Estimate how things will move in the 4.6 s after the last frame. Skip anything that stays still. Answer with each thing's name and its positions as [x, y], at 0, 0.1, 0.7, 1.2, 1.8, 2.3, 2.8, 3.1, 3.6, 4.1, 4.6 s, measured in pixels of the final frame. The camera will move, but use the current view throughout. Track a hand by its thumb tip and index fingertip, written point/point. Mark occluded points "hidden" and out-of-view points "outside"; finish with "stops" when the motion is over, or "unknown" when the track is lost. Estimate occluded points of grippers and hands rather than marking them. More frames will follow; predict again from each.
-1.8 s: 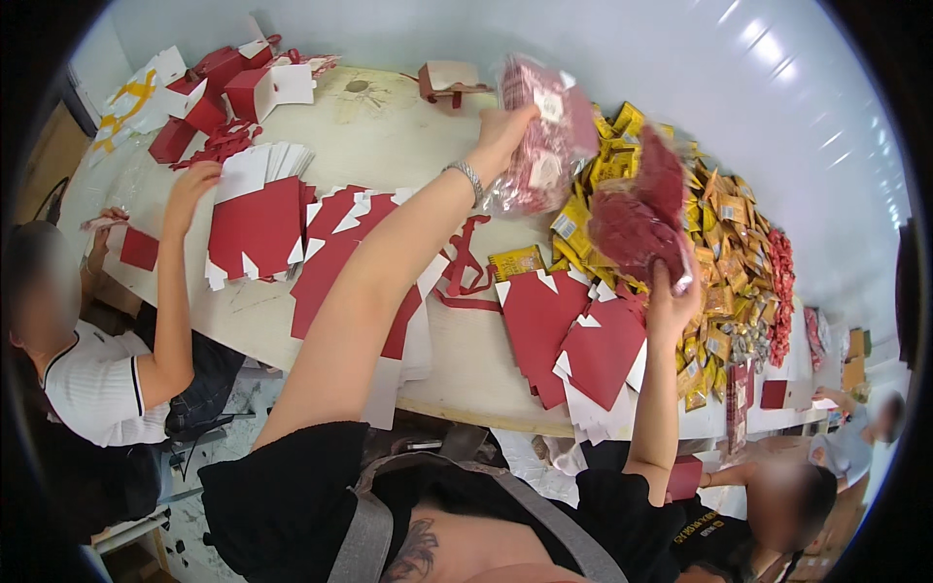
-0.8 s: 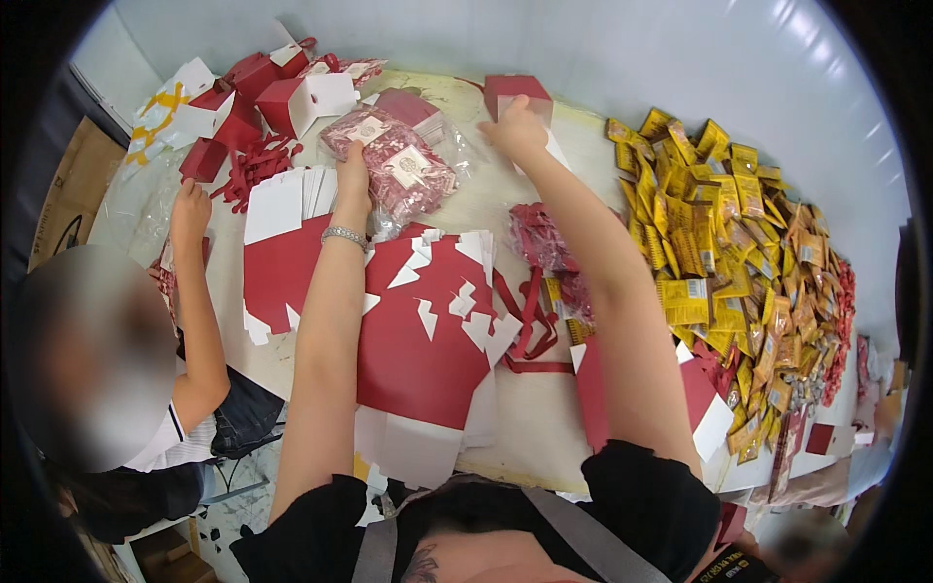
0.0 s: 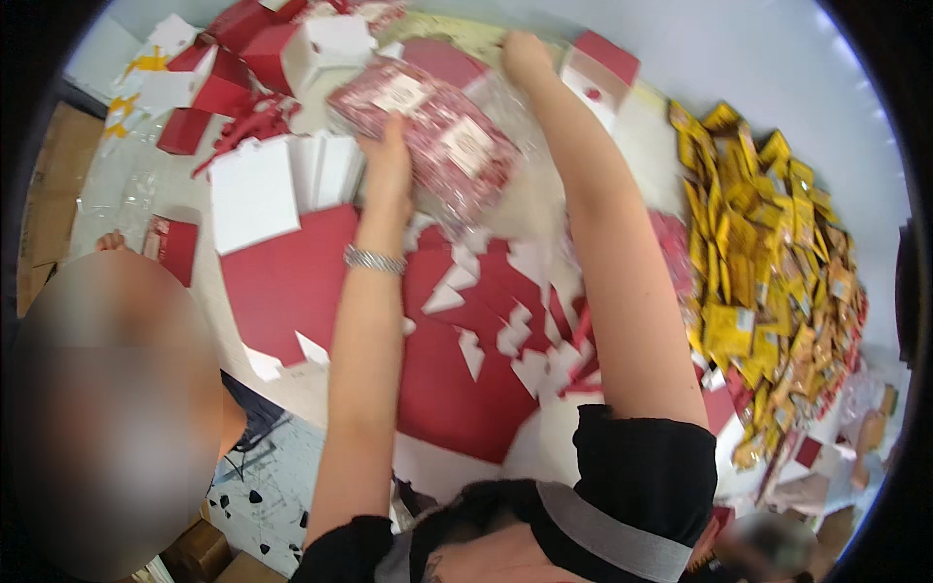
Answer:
clear bag of red floral cards: [426, 131] [431, 126] [478, 262] stops
clear plastic ribbon bag: [668, 245] [668, 245] [668, 245] [618, 240] [548, 566] outside [545, 574] [562, 547] [538, 482] [646, 308] [615, 225]
short red ribbon: [500, 47] [516, 75] [625, 436] hidden hidden hidden hidden hidden hidden hidden hidden
left hand: [392, 114]/[375, 118] [390, 107]/[395, 108] [536, 455]/[527, 402] [515, 369]/[482, 320] [535, 494]/[538, 446] [532, 486]/[538, 438] [529, 482]/[508, 442] [542, 476]/[518, 445] [516, 445]/[484, 386] [604, 252]/[606, 199] [565, 188]/[555, 145]
right hand: [506, 43]/[511, 48] [509, 33]/[508, 31] [633, 339]/[624, 322] [617, 224]/[617, 198] [600, 516]/[596, 526] [603, 496]/[612, 496] [595, 480]/[608, 465] [623, 525]/[632, 492] [726, 368]/[663, 356] [727, 247]/[716, 256] [661, 236]/[643, 237]

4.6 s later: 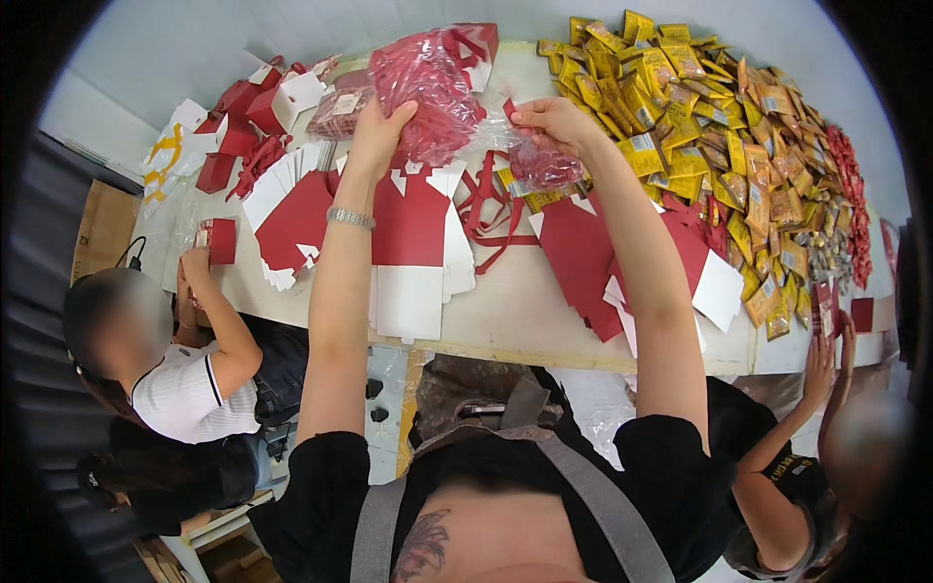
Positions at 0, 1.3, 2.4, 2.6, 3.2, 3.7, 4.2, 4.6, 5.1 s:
clear plastic ribbon bag: [427, 95] [411, 74] [344, 121] [376, 97] [396, 242] [442, 311] [434, 290] [444, 209] [406, 96]
clear plastic ribbon bag: [547, 160] [547, 160] [547, 160] [539, 150] [459, 234] [390, 273] [407, 258] [449, 149] [457, 72]
left hand: [414, 100]/[408, 85] [385, 28]/[383, 22] [284, 103]/[297, 101] [339, 110]/[311, 91] [349, 157]/[420, 171] [409, 255]/[390, 213] [405, 200]/[411, 187] [389, 108]/[414, 133] [434, 25]/[416, 32]
right hand: [510, 106]/[508, 118] [514, 86]/[516, 84] [545, 107]/[554, 112] [552, 140]/[562, 131] [561, 155]/[542, 128] [493, 220]/[511, 250] [519, 186]/[517, 206] [519, 89]/[516, 100] [519, 88]/[532, 98]

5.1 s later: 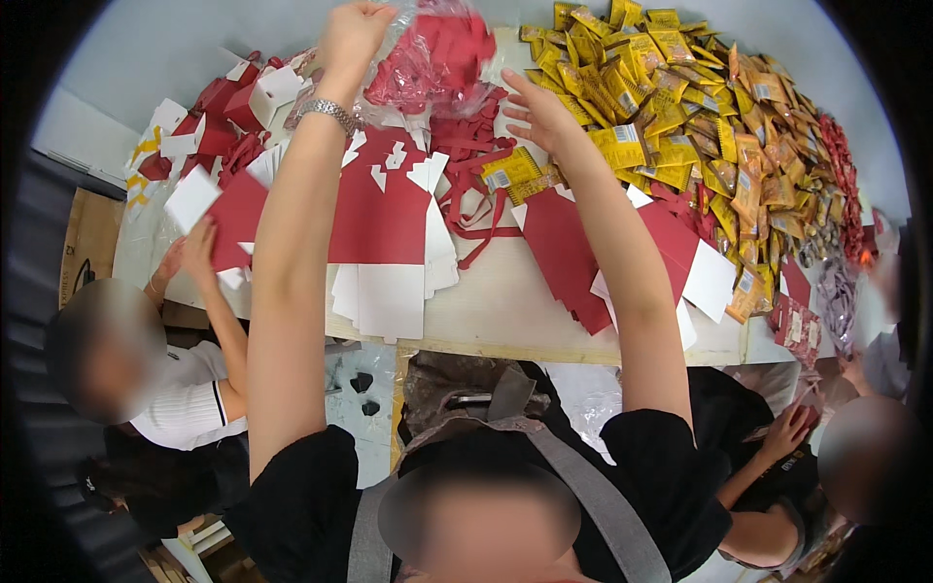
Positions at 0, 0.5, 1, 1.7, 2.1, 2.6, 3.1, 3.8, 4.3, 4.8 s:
clear plastic ribbon bag: [382, 87] [414, 44] [351, 125] [382, 406] [635, 326] [880, 276] hidden hidden hidden hidden
clear plastic ribbon bag: [433, 61] [437, 31] [393, 144] [379, 396] [632, 321] [884, 280] hidden hidden hidden hidden
red folding box with floral flap: [379, 219] [379, 219] [379, 219] [379, 219] [379, 219] [379, 219] [379, 219] [379, 219] [374, 217] [374, 303]
left hand: [411, 13]/[393, 20] outside [314, 133]/[258, 109] [371, 374]/[357, 343] [519, 381]/[530, 331] [563, 341]/[572, 306] [558, 341]/[567, 302] [469, 272]/[450, 242] [356, 266]/[335, 251] [344, 308]/[321, 275]
right hand: [501, 75]/[515, 85] [487, 106]/[488, 92] [416, 120]/[458, 67] [415, 418]/[404, 389] [663, 329]/[658, 304] [877, 300]/[867, 297] [865, 290]/[861, 292] [686, 202]/[672, 186] [420, 216]/[440, 200] [446, 292]/[443, 265]

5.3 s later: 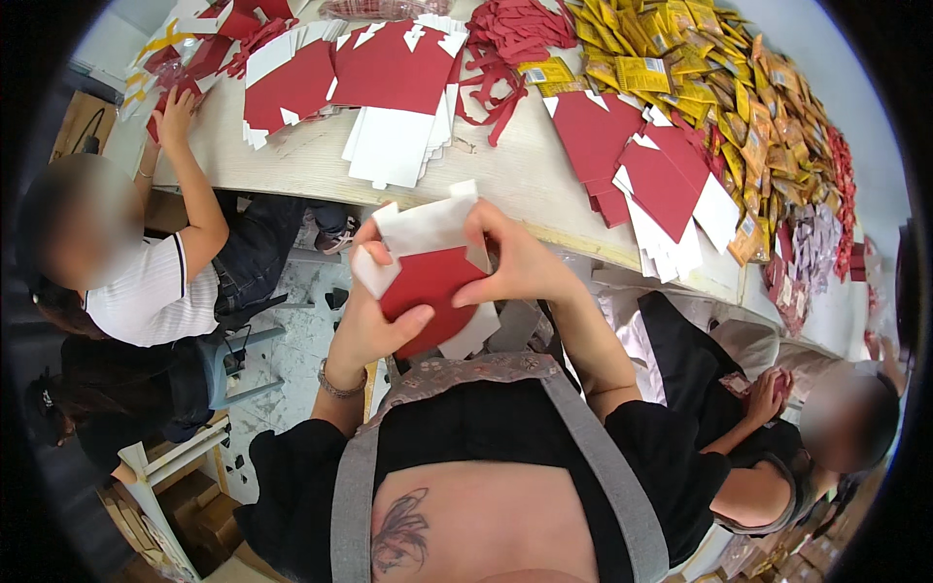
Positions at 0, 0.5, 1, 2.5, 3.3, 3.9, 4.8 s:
red folding box with floral flap: [432, 284] [470, 314] [503, 270] [471, 289] [470, 294] [450, 256] [441, 198]
left hand: [428, 303]/[395, 257] [455, 347]/[429, 278] [485, 336]/[429, 204] [449, 297]/[428, 261] [452, 284]/[468, 270] [426, 251]/[403, 194] [418, 239]/[388, 178]
right hand: [461, 304]/[473, 248] [494, 334]/[522, 294] [497, 291]/[546, 208] [506, 314]/[520, 251] [484, 260]/[480, 233] [453, 281]/[482, 181] [508, 289]/[498, 273]

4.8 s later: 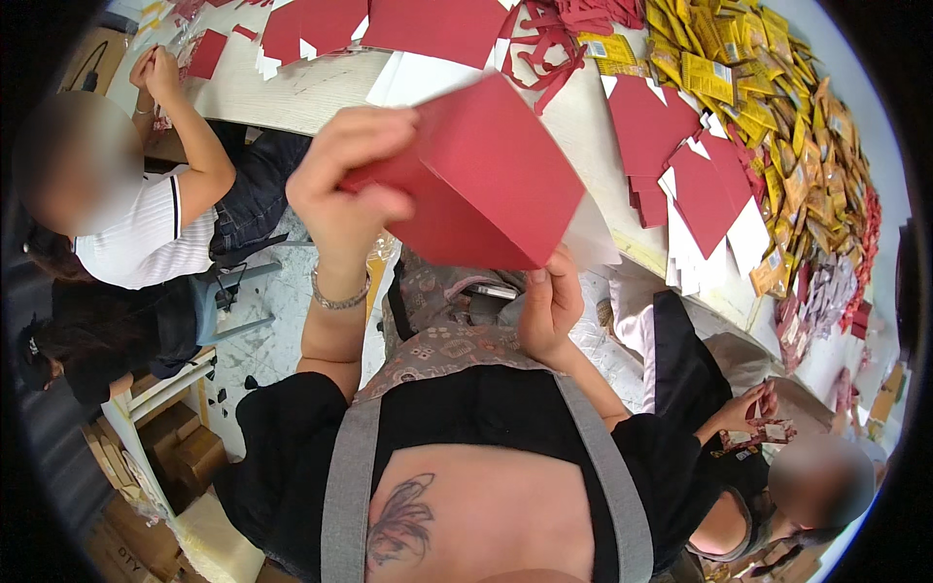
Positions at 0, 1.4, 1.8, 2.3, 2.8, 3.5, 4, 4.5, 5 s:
red folding box with floral flap: [481, 175] [496, 178] [418, 231] [458, 280] [500, 308] [477, 280] [496, 297] [477, 239] [468, 252]
short red ribbon: [555, 85] [555, 85] [555, 85] [548, 100] [511, 236] [491, 245] [505, 277] [493, 240] [490, 247]
left hand: [446, 219]/[419, 140] [455, 231]/[406, 136] [371, 182]/[370, 181] [474, 173]/[507, 179] [500, 229]/[505, 238] [394, 231]/[436, 226] [445, 294]/[444, 273] [482, 274]/[490, 251] [452, 280]/[462, 259]
right hand: [533, 280]/[525, 260] [520, 276]/[517, 219] [520, 160]/[533, 147] [564, 175]/[563, 159] [521, 208]/[523, 193] [512, 252]/[489, 229] [508, 283]/[502, 277] [497, 242]/[494, 239] [492, 250]/[493, 246]

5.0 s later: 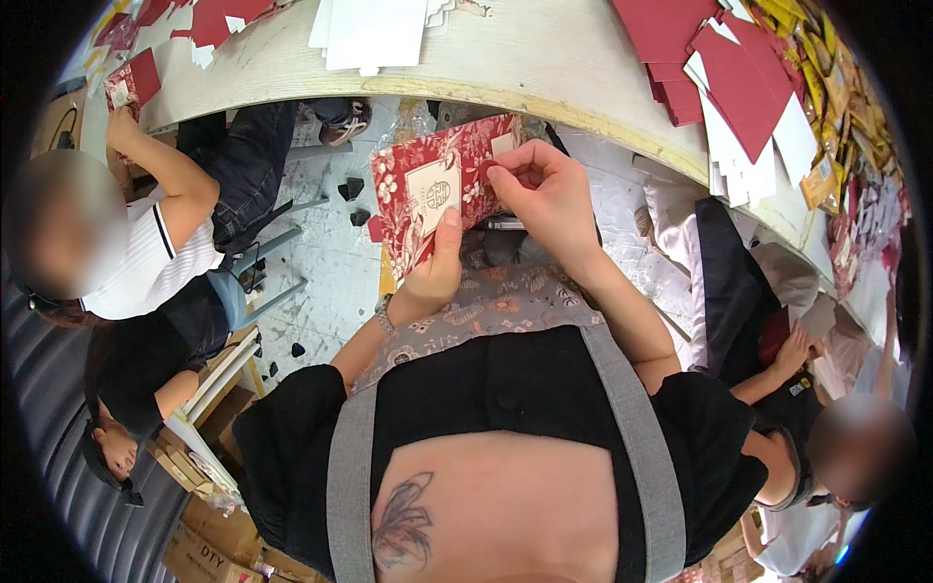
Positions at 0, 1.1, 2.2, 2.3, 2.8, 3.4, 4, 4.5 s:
red folding box with floral flap: [437, 189] [447, 164] hidden hidden hidden hidden hidden hidden
red and white folding box blank: outside outside outside outside outside [415, 181] [458, 204] [489, 251]
short red ribbon: [490, 171] [475, 186] hidden hidden hidden hidden hidden hidden
left hand: [452, 216]/[461, 189] [469, 201]/[468, 186] [233, 204]/[227, 192] [273, 188]/[268, 176] [272, 46]/[250, 30] [408, 282]/[394, 257] [439, 191]/[385, 154] [420, 212]/[431, 180]
right hand: [493, 173]/[494, 169] [483, 203]/[459, 144] unknown

